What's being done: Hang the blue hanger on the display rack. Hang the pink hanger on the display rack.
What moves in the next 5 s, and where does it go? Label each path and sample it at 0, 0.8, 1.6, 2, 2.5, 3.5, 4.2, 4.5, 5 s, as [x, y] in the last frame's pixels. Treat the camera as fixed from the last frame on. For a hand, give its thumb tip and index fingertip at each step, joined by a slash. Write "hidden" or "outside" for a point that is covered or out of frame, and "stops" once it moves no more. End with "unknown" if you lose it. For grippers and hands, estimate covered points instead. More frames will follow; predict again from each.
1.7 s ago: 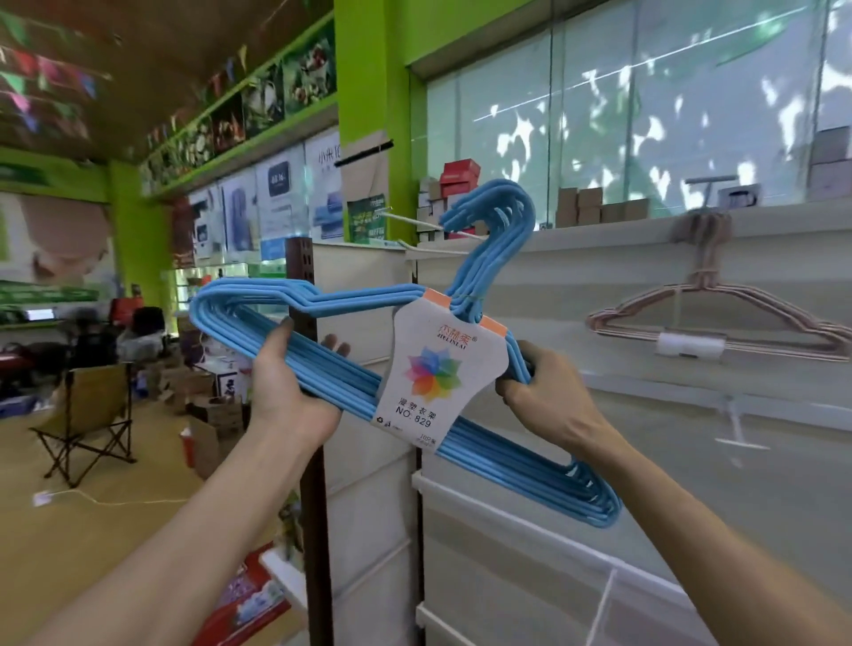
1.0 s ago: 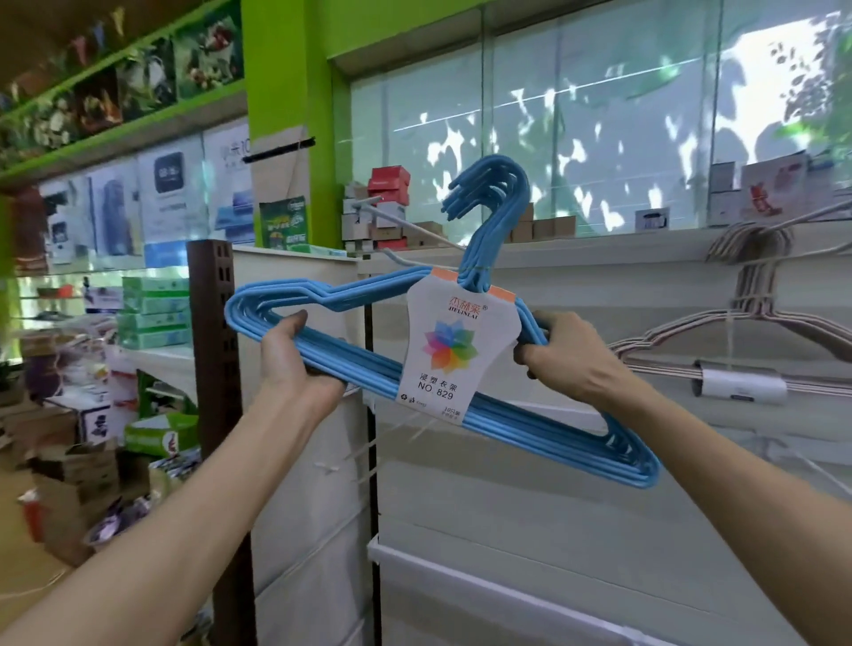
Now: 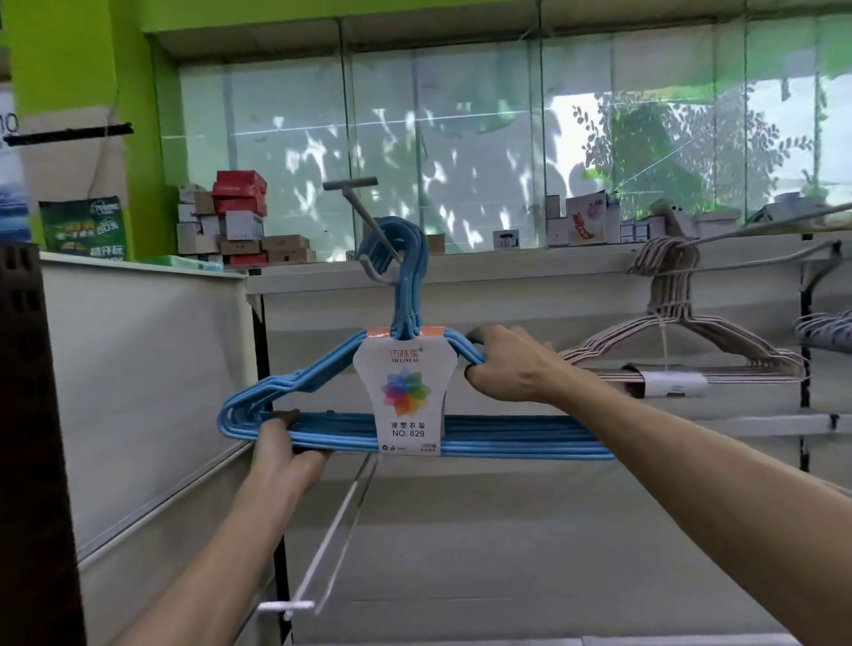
bundle of light blue hangers: [406, 389] [400, 398] [399, 400] [410, 389] [411, 381] [426, 380] [426, 380] hidden hidden
left hand: [311, 408]/[313, 405] [298, 419]/[313, 422] [341, 385]/[337, 329] [351, 366]/[376, 328] [354, 361]/[375, 328] [397, 379]/[408, 357] outside unknown
right hand: [471, 368]/[461, 356] [462, 381]/[451, 352] [441, 374]/[428, 314] [462, 359]/[427, 323] [459, 360]/[429, 322] [545, 419]/[538, 397] outside unknown

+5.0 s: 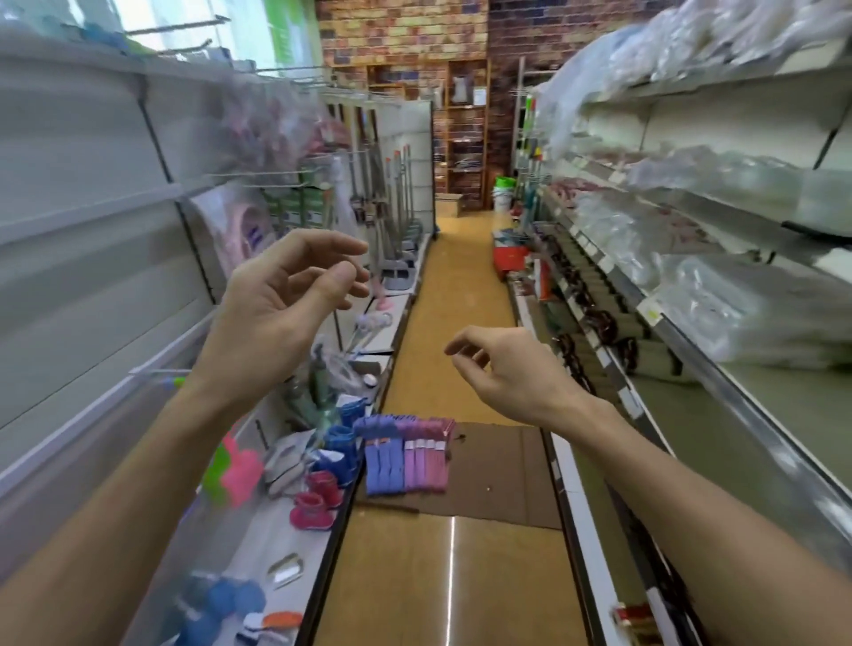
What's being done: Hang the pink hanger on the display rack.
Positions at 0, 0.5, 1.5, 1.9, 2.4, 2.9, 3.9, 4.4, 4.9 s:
bundle of pink hangers: [435, 453] [435, 453] [435, 453] [435, 453] [435, 453] [441, 452] [469, 463] stops
left hand: [352, 272]/[364, 252] [419, 236]/[427, 229] [433, 342]/[438, 340] [429, 405]/[432, 403] [433, 433]/[434, 419] [440, 433]/[440, 419] [466, 433]/[466, 429] [466, 432]/[464, 426] [461, 427]/[459, 426]
right hand: [453, 355]/[445, 354] [480, 302]/[476, 304] [469, 379]/[467, 377] [459, 433]/[461, 431] [439, 455]/[443, 455] [437, 455]/[437, 456] [466, 461]/[472, 462] [464, 473]/[482, 459] [472, 470]/[486, 456]

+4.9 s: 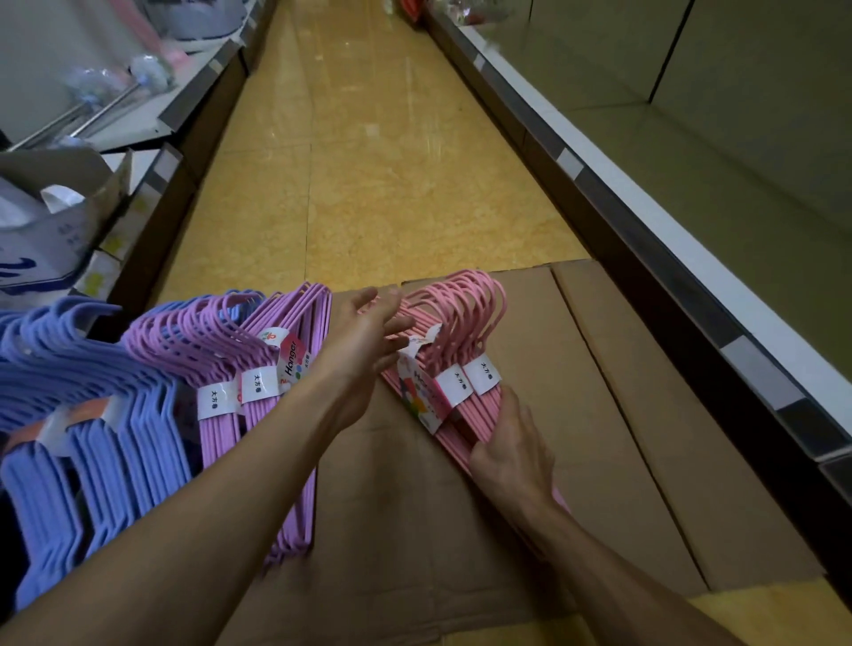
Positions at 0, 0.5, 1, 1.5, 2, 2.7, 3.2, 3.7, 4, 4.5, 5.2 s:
bundle of pink hangers: [455, 386] [421, 349] [394, 381] hidden hidden hidden hidden hidden hidden hidden hidden
left hand: [400, 294]/[388, 291] [344, 304]/[351, 307] [275, 298]/[281, 317] unknown
right hand: [466, 440]/[504, 377] [483, 421]/[478, 373] [455, 412]/[443, 403] outside unknown

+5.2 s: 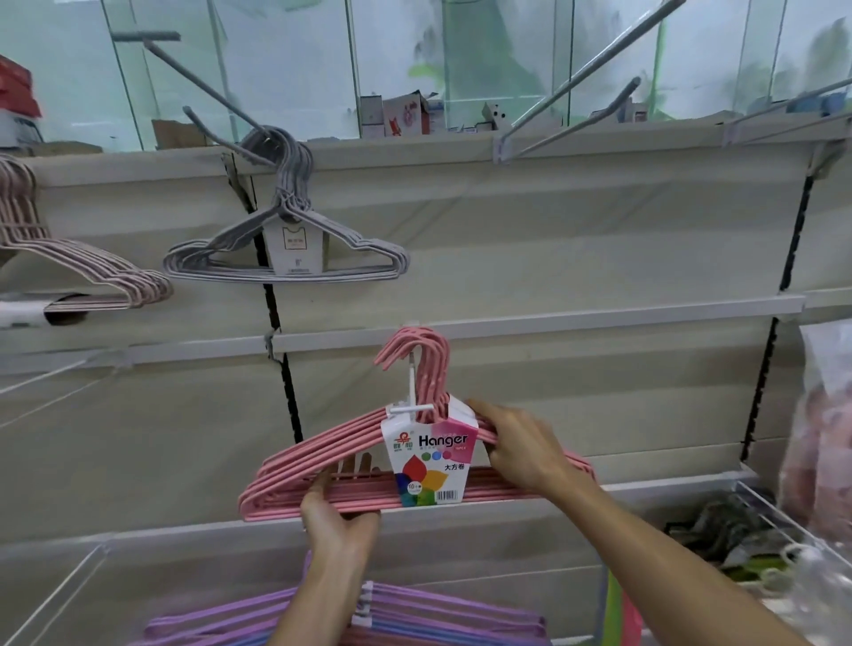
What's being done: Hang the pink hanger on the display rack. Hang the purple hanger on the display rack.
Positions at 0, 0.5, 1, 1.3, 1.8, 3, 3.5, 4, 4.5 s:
bundle of pink hangers: [429, 453] [418, 443] [421, 429] [420, 428] [421, 431] [483, 470] hidden hidden hidden
left hand: [345, 468]/[342, 450] [348, 456]/[344, 441] [357, 439]/[356, 429] [357, 449]/[352, 439] [350, 462]/[353, 459] outside outside outside outside
right hand: [492, 438]/[461, 395] [477, 440]/[453, 394] [475, 421]/[451, 383] [475, 424]/[451, 383] [480, 433]/[465, 392] outside unknown

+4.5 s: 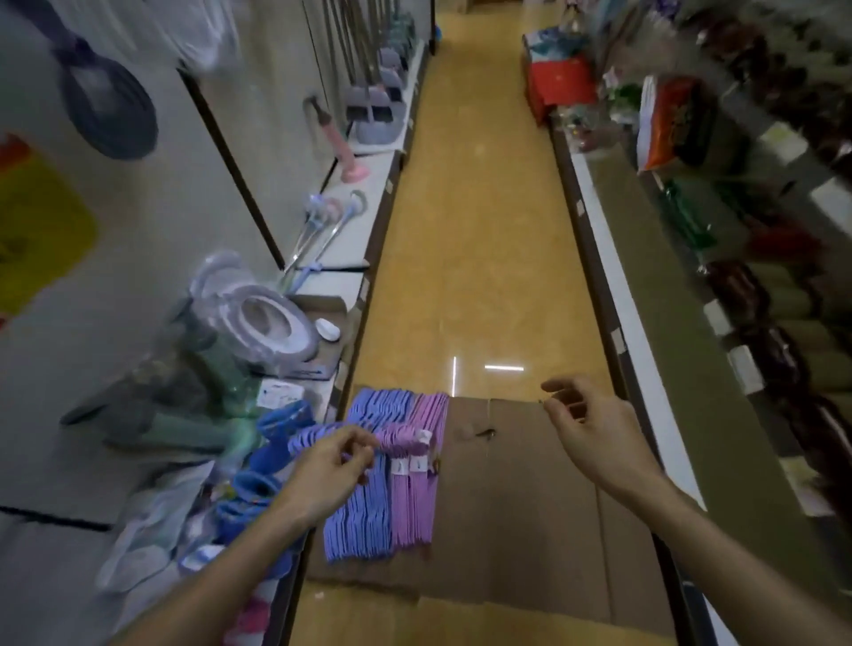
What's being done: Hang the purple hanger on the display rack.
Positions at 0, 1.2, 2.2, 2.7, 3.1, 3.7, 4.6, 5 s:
bundle of purple hangers: [413, 468] [413, 477] [471, 474] [469, 473] [468, 471] [473, 461] [483, 434] [531, 316]
left hand: [366, 448]/[376, 453] [412, 440]/[406, 422] [461, 432]/[458, 422] [462, 432]/[458, 422] [458, 427]/[443, 417] [438, 443]/[441, 445] [410, 393]/[416, 397] [360, 222]/[379, 229]
right hand: [548, 400]/[540, 382] [407, 508]/[408, 501] [473, 500]/[478, 490] [457, 497]/[491, 461] [464, 491]/[492, 465] [494, 481]/[492, 454] [515, 442]/[502, 415] [593, 346]/[565, 316]

